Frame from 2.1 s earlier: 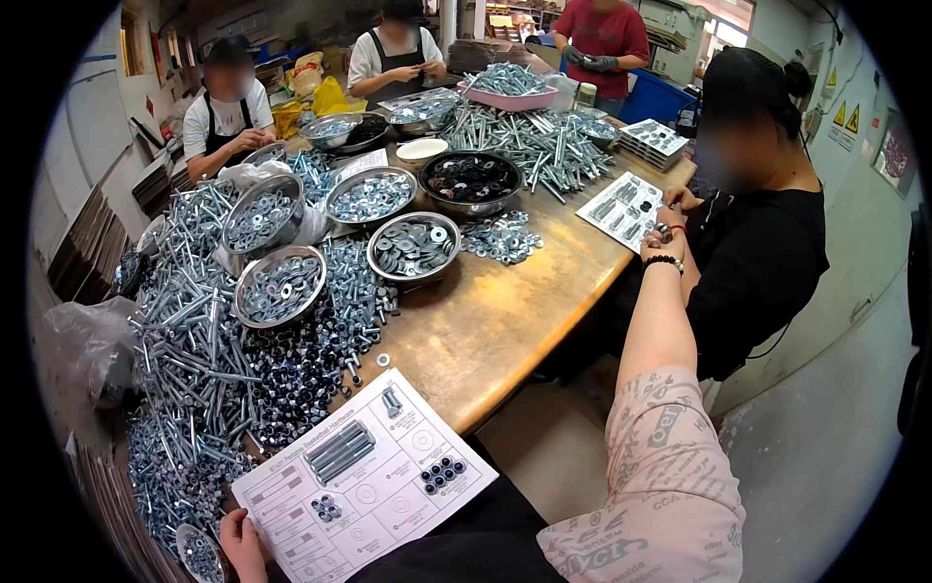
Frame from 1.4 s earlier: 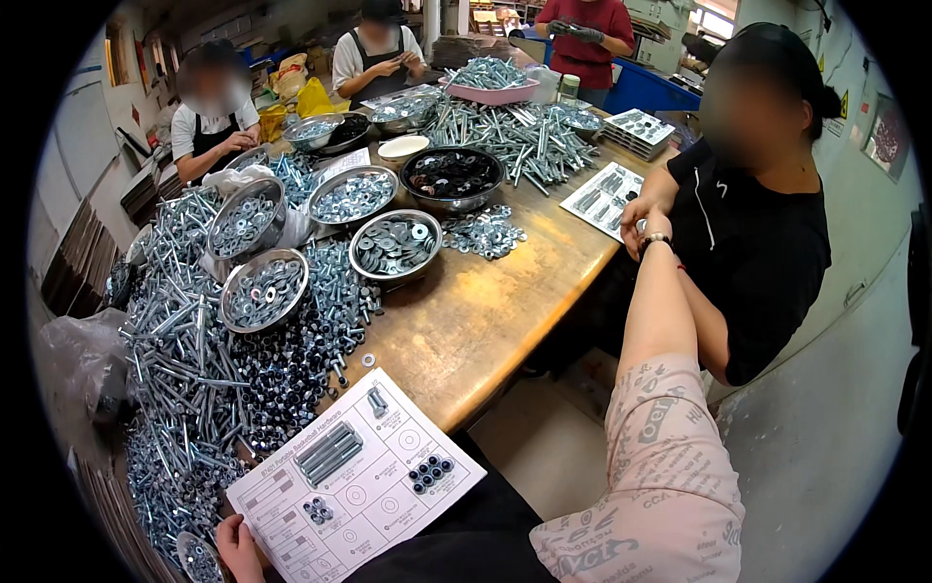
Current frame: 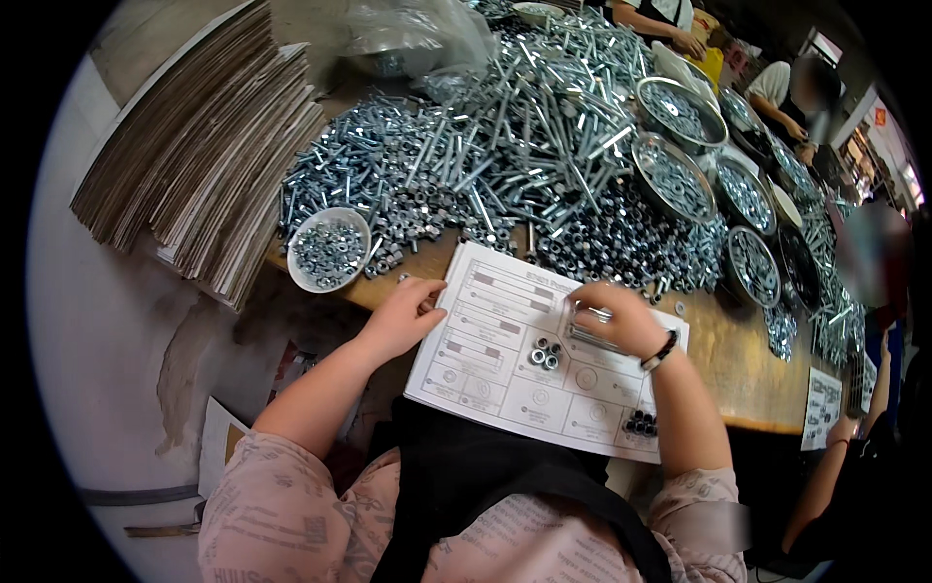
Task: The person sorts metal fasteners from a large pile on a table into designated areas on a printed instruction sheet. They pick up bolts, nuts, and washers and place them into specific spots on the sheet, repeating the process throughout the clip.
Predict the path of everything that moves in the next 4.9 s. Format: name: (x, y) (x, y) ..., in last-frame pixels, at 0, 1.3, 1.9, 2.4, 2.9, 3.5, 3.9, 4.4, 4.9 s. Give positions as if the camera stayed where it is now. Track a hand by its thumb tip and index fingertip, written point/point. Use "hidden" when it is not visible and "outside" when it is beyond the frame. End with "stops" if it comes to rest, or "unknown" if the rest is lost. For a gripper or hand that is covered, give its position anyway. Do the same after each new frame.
medium silver bolt: hidden hidden (462, 303) (479, 348) stops
left hand: (442, 314)/(441, 288) (351, 126)/(350, 125) (459, 322)/(473, 301) (453, 352)/(458, 336) (452, 356)/(458, 331) (451, 280)/(458, 264) (441, 336)/(453, 305) (347, 247)/(344, 233) (344, 240)/(343, 230)
right hand: (576, 322)/(570, 303) (604, 328)/(601, 307) (500, 355)/(505, 349) (510, 371)/(514, 357) (522, 370)/(526, 353) (652, 325)/(654, 312) (638, 327)/(638, 313) (649, 334)/(647, 322) (656, 344)/(656, 330)

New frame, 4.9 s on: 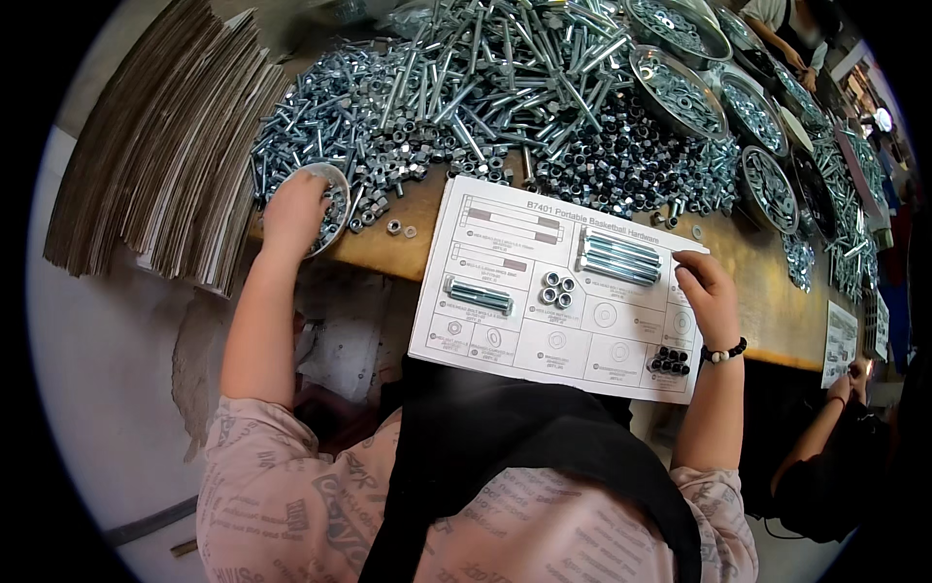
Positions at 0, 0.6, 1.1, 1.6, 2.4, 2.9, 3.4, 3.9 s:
large flat washer: hidden hidden hidden hidden hidden (786, 195) (780, 194) (740, 263)
left hand: (325, 197)/(321, 186) (429, 309)/(431, 294) (452, 343)/(456, 320) (451, 261)/(455, 240) (410, 227)/(414, 222) (404, 232)/(405, 225) (397, 231)/(399, 224) (399, 225)/(403, 218)
right hand: (678, 272)/(676, 257) (693, 284)/(692, 270) (699, 293)/(698, 279) (735, 283)/(734, 275) (764, 206)/(771, 206) (779, 199)/(778, 196) (775, 198)/(776, 192) (744, 260)/(741, 250)

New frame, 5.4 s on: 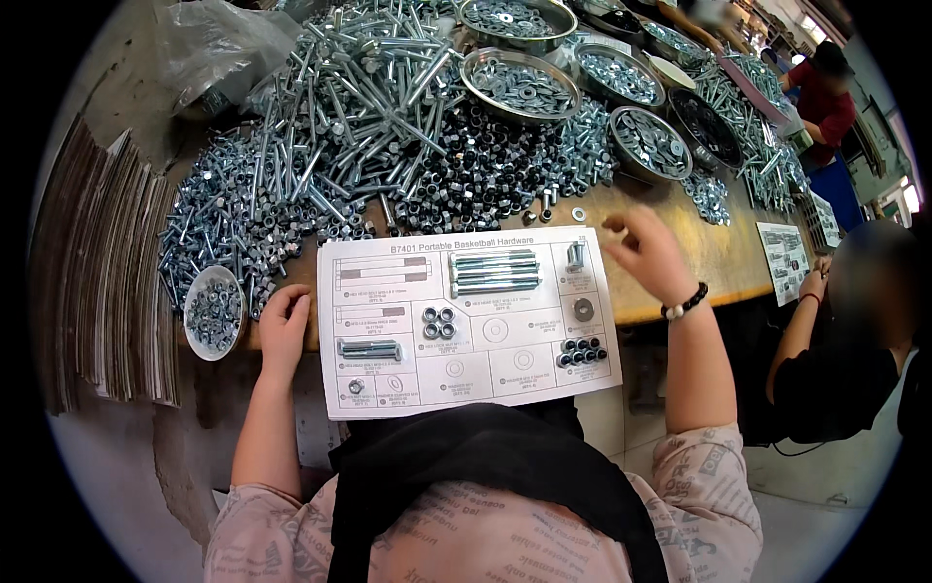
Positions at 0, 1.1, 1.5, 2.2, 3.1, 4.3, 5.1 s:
printed hardware sheet: (469, 321) (469, 321) (469, 321) (469, 321) (469, 321) (467, 315) (513, 313)
stack of silver washers: hidden (517, 129) (470, 293) (496, 337) hidden (751, 328) (751, 328)
left hand: (305, 298)/(306, 291) (320, 298)/(310, 275) (470, 327)/(480, 260) (475, 350)/(500, 316) (517, 362)/(526, 353) (327, 263)/(334, 240) (370, 260)/(381, 231)
right hand: (603, 247)/(606, 228) (522, 130)/(508, 124) (482, 286)/(448, 277) (485, 363)/(469, 323) (602, 313)/(594, 283) (624, 371)/(626, 349) (664, 347)/(656, 330)

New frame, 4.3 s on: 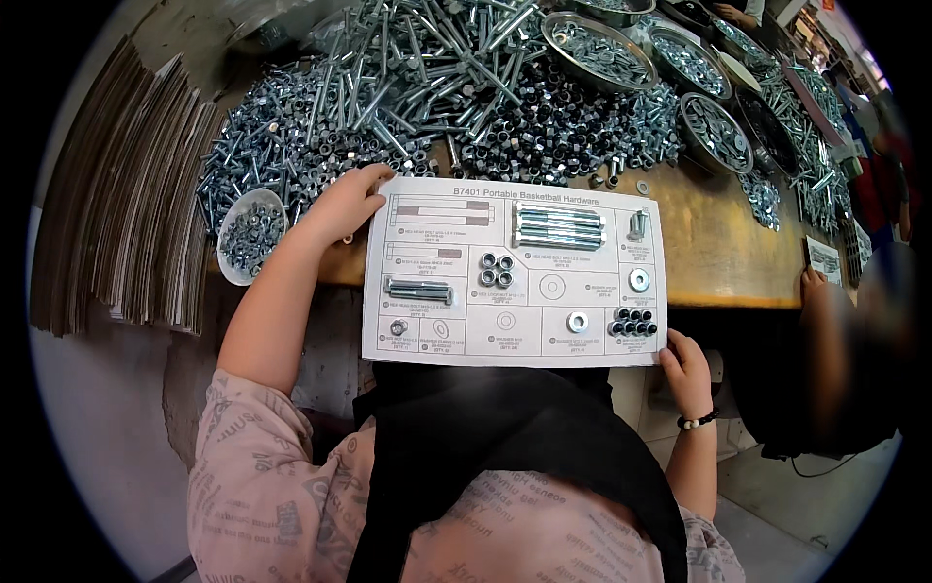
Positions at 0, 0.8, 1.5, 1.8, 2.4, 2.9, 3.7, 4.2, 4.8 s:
printed hardware sheet: (515, 271) (567, 278) (681, 283) (709, 277) (717, 281) (751, 266) stops
stack of silver washers: hidden hidden hidden hidden hidden hidden hidden (597, 61) (567, 209)
left hand: (378, 200)/(388, 178) (425, 200)/(439, 174) (595, 207)/(606, 186) (648, 214)/(651, 193) (660, 224)/(665, 191) (480, 231)/(493, 193) (475, 242)/(486, 202) (478, 239)/(487, 196) (559, 235)/(581, 186)
right hand: (664, 352)/(668, 330) (703, 335)/(697, 316) (761, 342)/(760, 334) (776, 342)/(774, 340) (810, 319)/(811, 315) (657, 109)/(655, 100) (577, 55)/(572, 55) (593, 58)/(589, 64) (571, 211)/(556, 213)

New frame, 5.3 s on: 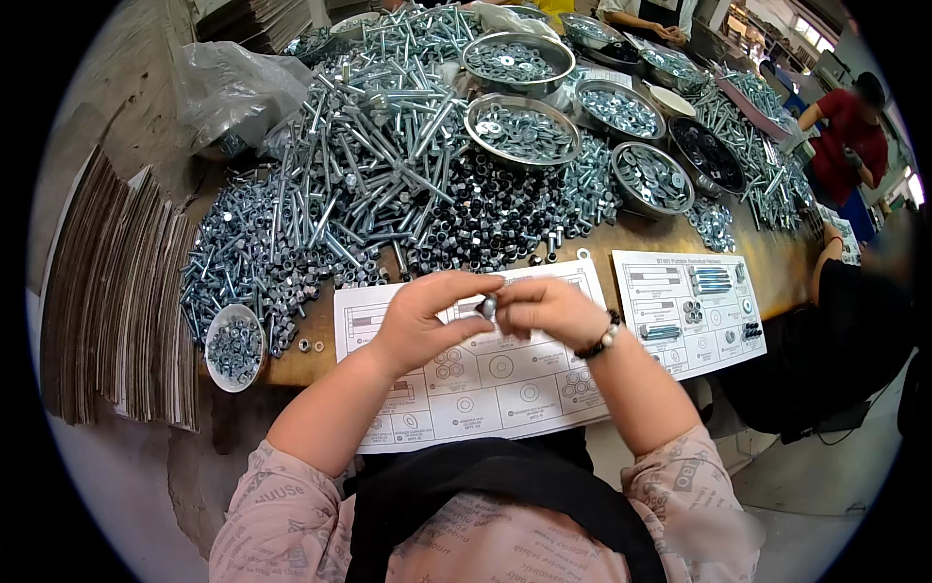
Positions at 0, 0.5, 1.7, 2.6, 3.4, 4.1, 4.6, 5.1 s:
stack of silver washers: (488, 308) (435, 301) (522, 379) (528, 393) stops
pair of black lock nuts: hidden hidden hidden hidden hidden (542, 319) (549, 351) (574, 357)
pair of black lock nuts: hidden hidden hidden hidden hidden (588, 335) (608, 361) (593, 363)
left hand: (486, 326)/(495, 286) (437, 314)/(437, 285) (516, 386)/(527, 368) (464, 313)/(467, 288) (485, 240)/(492, 233) (534, 324)/(545, 308) (541, 358)/(554, 344) (564, 368)/(567, 354)
right hand: (504, 301)/(490, 304) (527, 153)/(523, 151) (595, 309)/(582, 294) (580, 257)/(578, 246) (535, 231)/(516, 218) (582, 347)/(581, 327) (601, 376)/(606, 356) (588, 375)/(591, 360)

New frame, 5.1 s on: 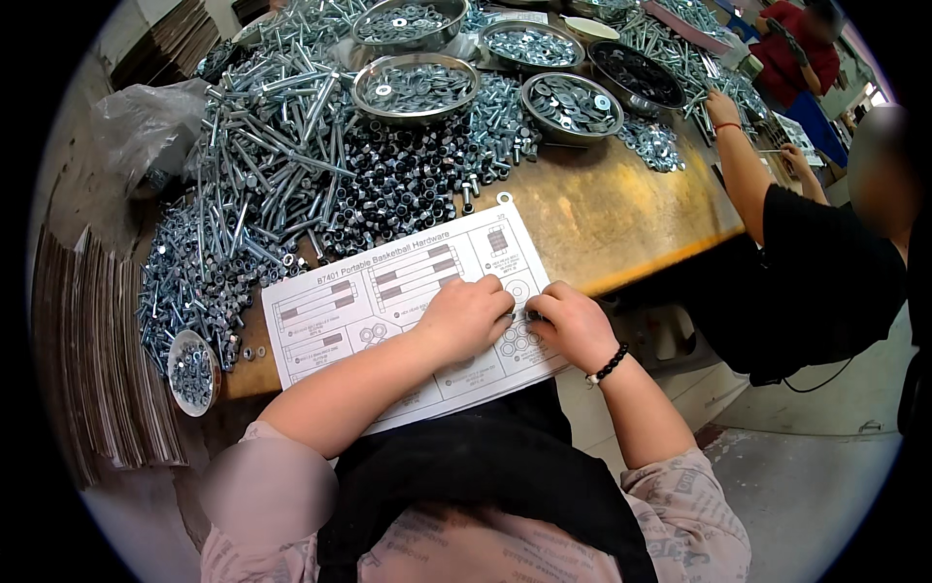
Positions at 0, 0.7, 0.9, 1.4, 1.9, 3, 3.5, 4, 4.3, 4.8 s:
pair of black lock nuts: (510, 310) (514, 313) (515, 314) (516, 342) stops
pair of black lock nuts: (533, 313) (536, 320) (539, 323) (539, 334) stops
pair of black lock nuts: hidden hidden hidden hidden hidden hidden (427, 262) (506, 316) (513, 322) (514, 331)
pair of black lock nuts: hidden hidden hidden hidden hidden hidden (475, 242) (536, 313) (537, 316) (539, 322)
left hand: (505, 323)/(505, 307) (509, 321)/(517, 305) (511, 321)/(518, 308) (495, 346)/(521, 332) (485, 338)/(511, 317) (363, 216)/(364, 197) (432, 274)/(435, 253) (500, 330)/(506, 309) (499, 327)/(510, 312) (487, 331)/(511, 316)
right hand: (534, 327)/(533, 309) (542, 328)/(538, 314) (544, 333)/(539, 318) (547, 343)/(539, 325) (558, 321)/(550, 299) (397, 178)/(397, 170) (474, 251)/(475, 235) (549, 315)/(536, 306) (549, 317)/(536, 308) (561, 313)/(548, 305)

